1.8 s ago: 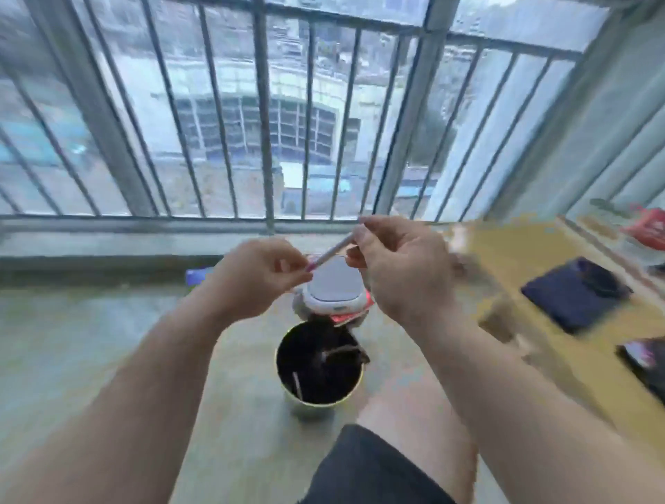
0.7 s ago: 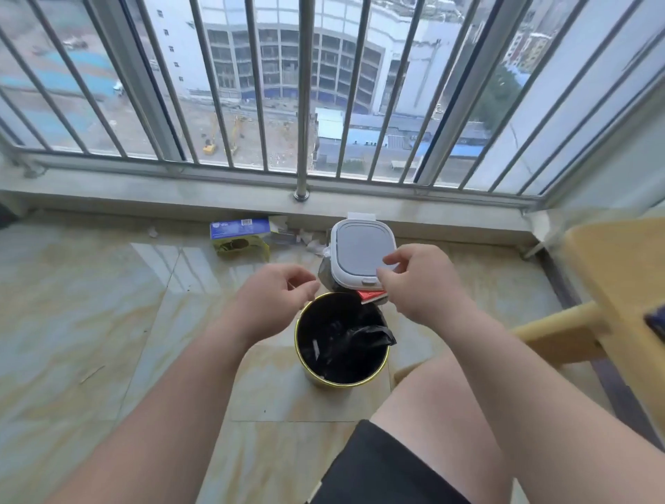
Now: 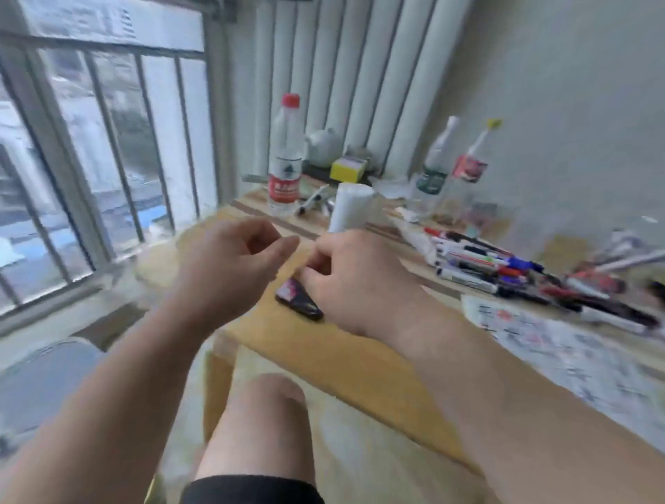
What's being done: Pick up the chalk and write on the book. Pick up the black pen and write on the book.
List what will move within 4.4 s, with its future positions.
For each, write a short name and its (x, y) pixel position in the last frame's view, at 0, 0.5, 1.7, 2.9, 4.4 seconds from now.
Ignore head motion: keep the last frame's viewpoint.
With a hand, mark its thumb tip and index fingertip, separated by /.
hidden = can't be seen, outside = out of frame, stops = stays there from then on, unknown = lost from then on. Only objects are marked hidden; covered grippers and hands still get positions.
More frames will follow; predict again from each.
black pen with clear barrel: hidden hidden (635, 295) (651, 303) (576, 328)
left hand: (295, 239)/(282, 261) (596, 292)/(585, 299) (545, 335)/(552, 326) (533, 284)/(499, 310) (551, 296)/(517, 316)
right hand: (301, 267)/(310, 281) (625, 309)/(624, 323) (664, 280)/(664, 294) (643, 291)/(644, 301) (529, 338)/(536, 338)

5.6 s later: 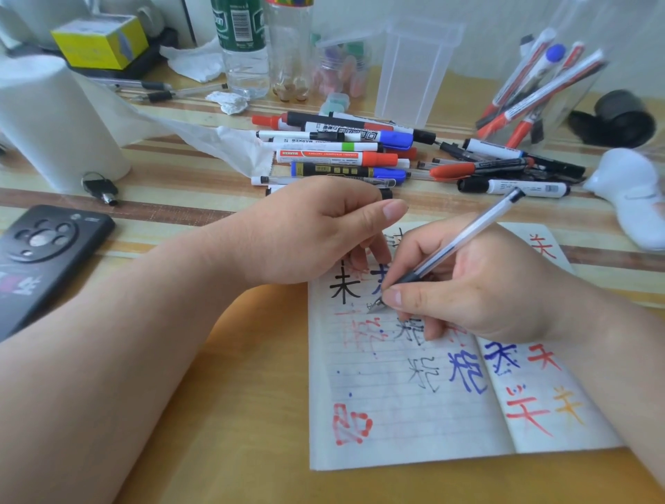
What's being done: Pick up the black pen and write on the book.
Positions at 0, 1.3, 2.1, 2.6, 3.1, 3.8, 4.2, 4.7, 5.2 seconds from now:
black pen with clear barrel: (449, 249) (446, 239) (530, 190) (494, 200) (457, 214) (452, 198) (445, 184) outside (415, 65)
left hand: (403, 202)/(366, 241) (404, 213)/(377, 243) (413, 222)/(390, 234) (414, 226)/(391, 235) (402, 239)/(366, 233) (409, 223)/(367, 245) (417, 215)/(374, 242) (411, 205)/(403, 133) (397, 210)/(400, 185)
right hand: (385, 289)/(392, 288) (391, 280)/(398, 282) (470, 201)/(465, 196) (439, 209)/(445, 210) (442, 212)/(437, 213) (428, 183)/(437, 216) (480, 148)/(459, 162) outside (480, 1)/outside

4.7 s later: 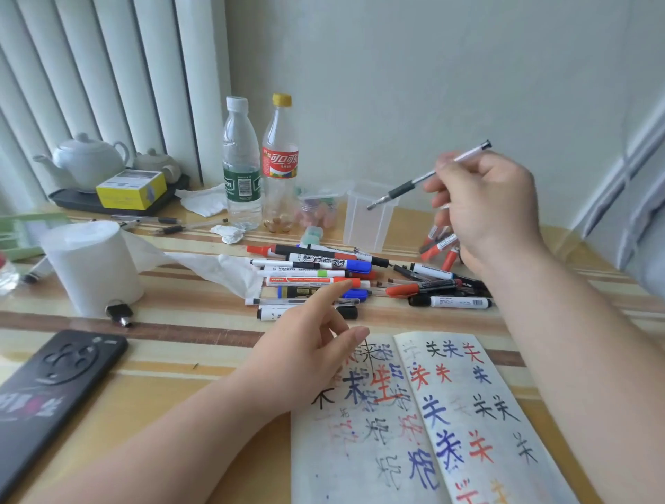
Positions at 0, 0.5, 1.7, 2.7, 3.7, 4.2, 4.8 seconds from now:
black pen with clear barrel: (429, 175) (367, 216) stops
black pen with clear barrel: hidden hidden (412, 239) (435, 318) (415, 350) (409, 355) (409, 356)
left hand: (367, 328)/(359, 276) (358, 330)/(360, 310) (355, 326)/(358, 315) (377, 336)/(378, 333) (350, 299)/(375, 338) stops
right hand: (440, 164)/(433, 169) (404, 187)/(405, 175) (423, 229)/(428, 228) (402, 317)/(398, 327) (365, 387)/(370, 388) stops

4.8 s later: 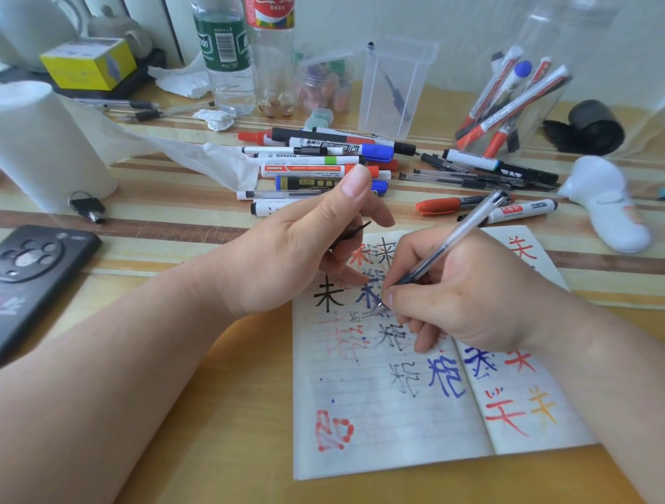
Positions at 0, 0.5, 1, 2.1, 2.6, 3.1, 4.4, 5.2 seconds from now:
black pen with clear barrel: (442, 251) (443, 255) (442, 253) (464, 227) (470, 218) (416, 207) (397, 86) (397, 86)
black pen with clear barrel: (452, 179) (452, 179) (452, 179) (452, 179) (452, 179) hidden (448, 176) (492, 125)
left hand: (365, 168)/(399, 232) (368, 168)/(402, 233) (371, 198)/(388, 223) (379, 252)/(388, 245) (402, 236)/(398, 229) (393, 222)/(387, 191) (372, 228)/(379, 225) (399, 219)/(386, 202)
right hand: (388, 290)/(391, 292) (382, 292)/(389, 295) (379, 294)/(389, 297) (410, 235)/(421, 235) (419, 188)/(428, 243) (446, 182)/(436, 192) (459, 180)/(437, 175) (488, 125)/(492, 122)

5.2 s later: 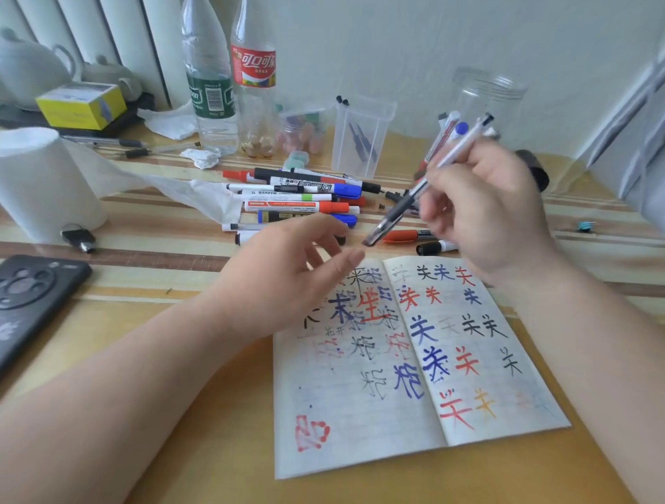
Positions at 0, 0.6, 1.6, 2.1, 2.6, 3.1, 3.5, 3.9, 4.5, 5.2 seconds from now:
black pen with clear barrel: (429, 179) (418, 240) (427, 270) (422, 275) (412, 284) (415, 279) (413, 281) (416, 278) (412, 282) (452, 243)
left hand: (363, 249)/(353, 234) (364, 251)/(360, 260) (321, 270)/(350, 261) (339, 295)/(355, 299) (349, 311)/(355, 297) (349, 312)/(355, 296) (349, 310)/(355, 295) (349, 311)/(357, 294) (348, 311)/(357, 292) (342, 279)/(346, 259)
right hand: (430, 176)/(431, 175) (372, 241)/(369, 252) (383, 306)/(380, 302) (365, 308)/(367, 307) (362, 313)/(363, 313) (367, 309)/(370, 311) (365, 312)/(369, 315) (368, 309)/(371, 312) (362, 316)/(368, 317) (397, 261)/(403, 254)

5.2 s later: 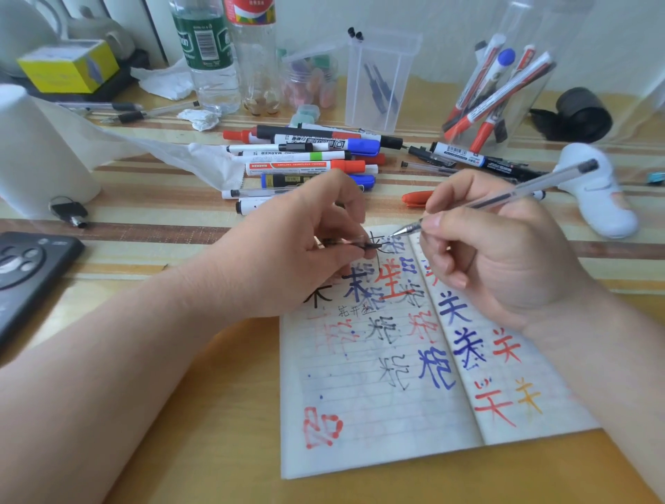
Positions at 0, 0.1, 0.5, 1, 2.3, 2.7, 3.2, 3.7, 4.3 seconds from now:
black pen with clear barrel: (495, 201) (498, 204) (494, 207) (462, 223) outside (377, 64) stops
black pen with clear barrel: (442, 171) (442, 171) (442, 171) (442, 171) (442, 171) (442, 171) (450, 144) (462, 52) (467, 180)
left hand: (357, 249)/(361, 225) (370, 250)/(373, 205) (378, 255)/(379, 217) (383, 252)/(376, 244) (356, 185)/(345, 217) (360, 191)/(344, 227) (362, 212)/(365, 224) (354, 197)/(357, 203) (379, 217)/(382, 226)
right hand: (424, 226)/(432, 217) (421, 228)/(434, 217) (427, 222)/(427, 223) (399, 234)/(405, 234) outside outside (456, 173)/(442, 163) (452, 112)/(461, 109) (386, 209)/(386, 211)

